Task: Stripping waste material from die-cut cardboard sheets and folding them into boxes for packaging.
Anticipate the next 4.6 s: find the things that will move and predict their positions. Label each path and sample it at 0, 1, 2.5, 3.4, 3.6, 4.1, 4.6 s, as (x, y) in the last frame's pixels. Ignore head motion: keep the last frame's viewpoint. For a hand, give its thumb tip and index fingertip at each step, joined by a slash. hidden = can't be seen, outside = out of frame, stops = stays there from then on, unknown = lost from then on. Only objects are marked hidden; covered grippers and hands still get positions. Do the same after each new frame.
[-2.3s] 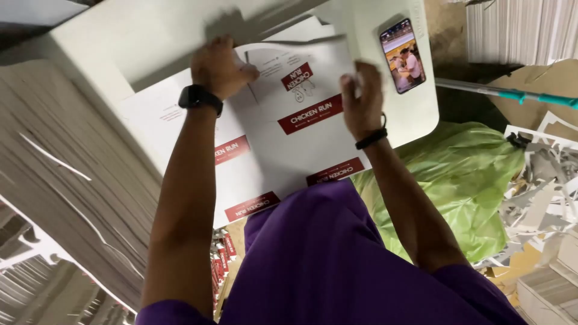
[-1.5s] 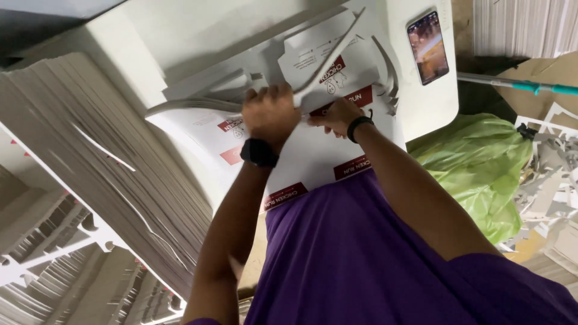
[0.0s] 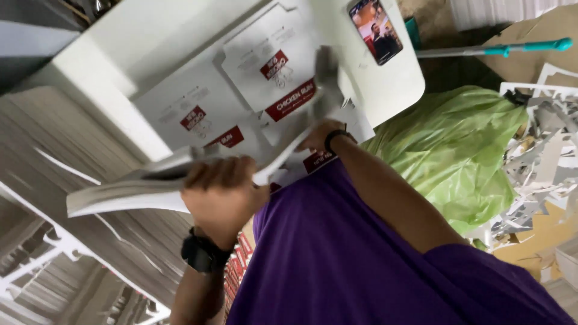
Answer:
die-cut printed cardboard sheets: (199, 176) (240, 132) (260, 139) (263, 175) (260, 176) (256, 169) (255, 169)
bunch of Chicken Run box blanks: (292, 101) (292, 101) (292, 101) (302, 97) (309, 107) stops
left hand: (257, 161)/(247, 177) (327, 140)/(306, 97) (366, 128)/(330, 78) (331, 163)/(335, 166) (332, 174)/(334, 177) (325, 172)/(324, 172) (324, 172)/(324, 175)
right hand: (295, 153)/(311, 153) (341, 75)/(354, 77) (367, 98)/(368, 110) (365, 88)/(350, 94) (358, 80)/(352, 87) (339, 165)/(306, 139) (337, 164)/(298, 138)

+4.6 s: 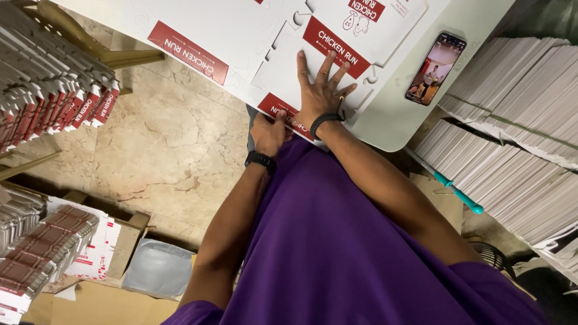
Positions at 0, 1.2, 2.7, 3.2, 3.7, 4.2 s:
die-cut printed cardboard sheets: (233, 25) (235, 20) (245, 13) (238, 20) (246, 16) (259, 9)
left hand: (283, 110)/(276, 115) (266, 99)/(260, 95) (265, 107)/(259, 119) (259, 103)/(250, 107) (267, 107)/(263, 105) (239, 68)/(237, 63)
right hand: (299, 117)/(303, 53) (261, 98)/(295, 36) (255, 97)/(293, 30) (254, 99)/(295, 31) (256, 99)/(294, 35) (267, 78)/(308, 37)

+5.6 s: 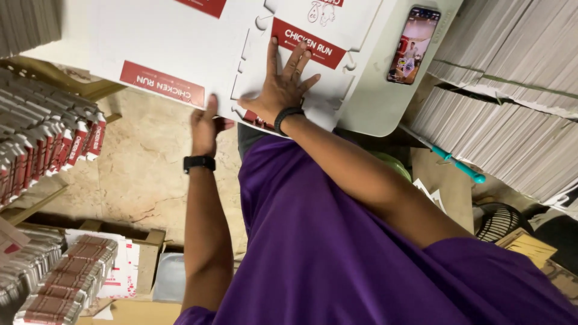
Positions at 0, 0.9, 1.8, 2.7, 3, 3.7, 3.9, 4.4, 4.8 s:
die-cut printed cardboard sheets: (208, 41) (194, 43) (196, 35) (216, 8) (213, 6) (225, 14) (229, 16) (222, 12) (216, 11)
left hand: (214, 96)/(227, 103) (239, 103)/(238, 137) (227, 100)/(227, 118) (215, 94)/(219, 108) (216, 104)/(218, 126) (327, 148)/(338, 77) (306, 139)/(338, 79) (311, 133)/(339, 78) (310, 125)/(345, 79)
right hand: (237, 105)/(277, 39) (235, 109)/(272, 41) (245, 113)/(270, 42) (263, 89)/(273, 51) (368, 103)/(364, 113) (328, 133)/(309, 146) (327, 133)/(307, 145) (318, 130)/(301, 136) (315, 128)/(300, 142)

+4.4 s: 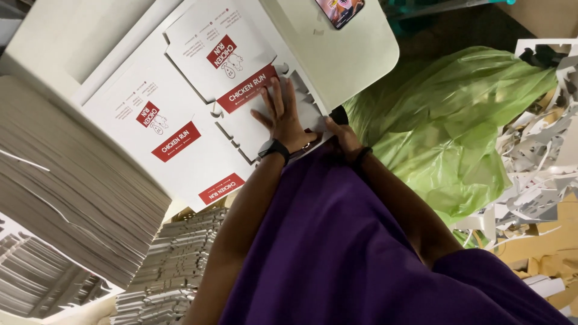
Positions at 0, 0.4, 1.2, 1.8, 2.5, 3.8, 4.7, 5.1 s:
die-cut printed cardboard sheets: (192, 126) (194, 125) (193, 131) (189, 120) (187, 126) (189, 113) stops
bunch of Chicken Run box blanks: (247, 89) (247, 89) (247, 89) (247, 89) (247, 92) (325, 88) (242, 145) (238, 140)
left hand: (312, 134)/(287, 80) (302, 131)/(288, 79) (319, 133)/(288, 83) (321, 157)/(315, 135) (277, 182)/(260, 198) (245, 130)/(176, 76) (211, 176)/(164, 191) (204, 179)/(173, 187)
right hand: (322, 122)/(321, 134) (322, 121)/(325, 139) (320, 138)/(337, 159) (316, 134)/(332, 156) (294, 151)/(294, 147) (435, 200)/(443, 187) (291, 123)/(290, 87) (288, 119)/(285, 85)

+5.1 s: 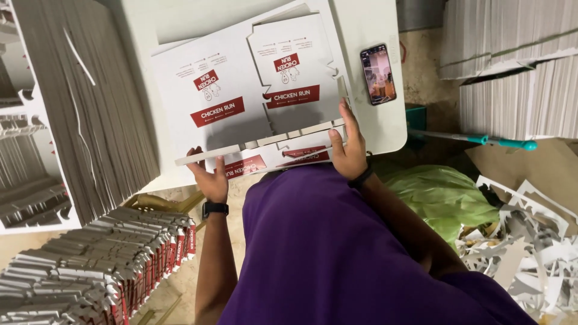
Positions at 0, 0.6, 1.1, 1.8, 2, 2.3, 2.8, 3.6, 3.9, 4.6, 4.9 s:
die-cut printed cardboard sheets: (235, 104) (235, 104) (235, 104) (235, 104) (235, 104) (235, 104) (235, 104) (228, 112) (236, 118) (226, 99) (224, 99)
bunch of Chicken Run box blanks: (264, 142) (277, 152) (256, 187) outside outside outside outside hidden hidden hidden hidden
left hand: (219, 158)/(190, 150) (234, 185)/(191, 186) (209, 247)/(182, 246) outside unknown
right hand: (332, 129)/(342, 104) (346, 123)/(354, 117) (312, 145)/(305, 145) outside outside outside (273, 205)/(275, 216) (235, 79)/(248, 68) (226, 73)/(244, 70) (203, 48)/(214, 74) (206, 44)/(210, 76)

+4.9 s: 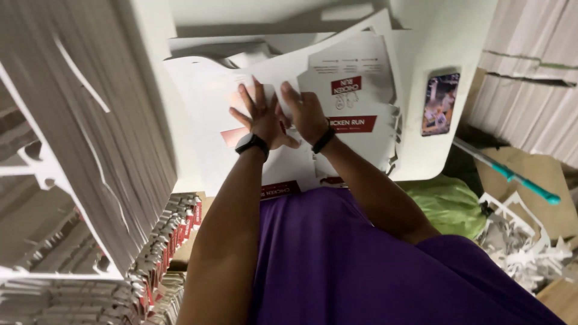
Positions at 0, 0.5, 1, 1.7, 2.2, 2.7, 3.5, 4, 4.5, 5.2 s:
die-cut printed cardboard sheets: (280, 126) (269, 124) (272, 127) (279, 123) (267, 128) (262, 135) (253, 136) (278, 131) (276, 132) (271, 132)
left hand: (298, 144)/(274, 90) (287, 123)/(279, 80) (205, 105)/(166, 95) (200, 100)/(185, 96) (181, 97)/(182, 106) (177, 121)/(195, 117) (168, 171)/(186, 189) (211, 188)/(203, 184) (236, 186)/(227, 183) (241, 202)/(234, 208)
right hand: (280, 80)/(276, 115) (275, 122)/(270, 154) (264, 119)/(261, 118) (192, 125)/(209, 130) (191, 107)/(209, 123) (204, 147)/(222, 158) (213, 158)/(229, 164) (209, 165)/(224, 167) (239, 203)/(255, 205) (252, 198)/(255, 194)

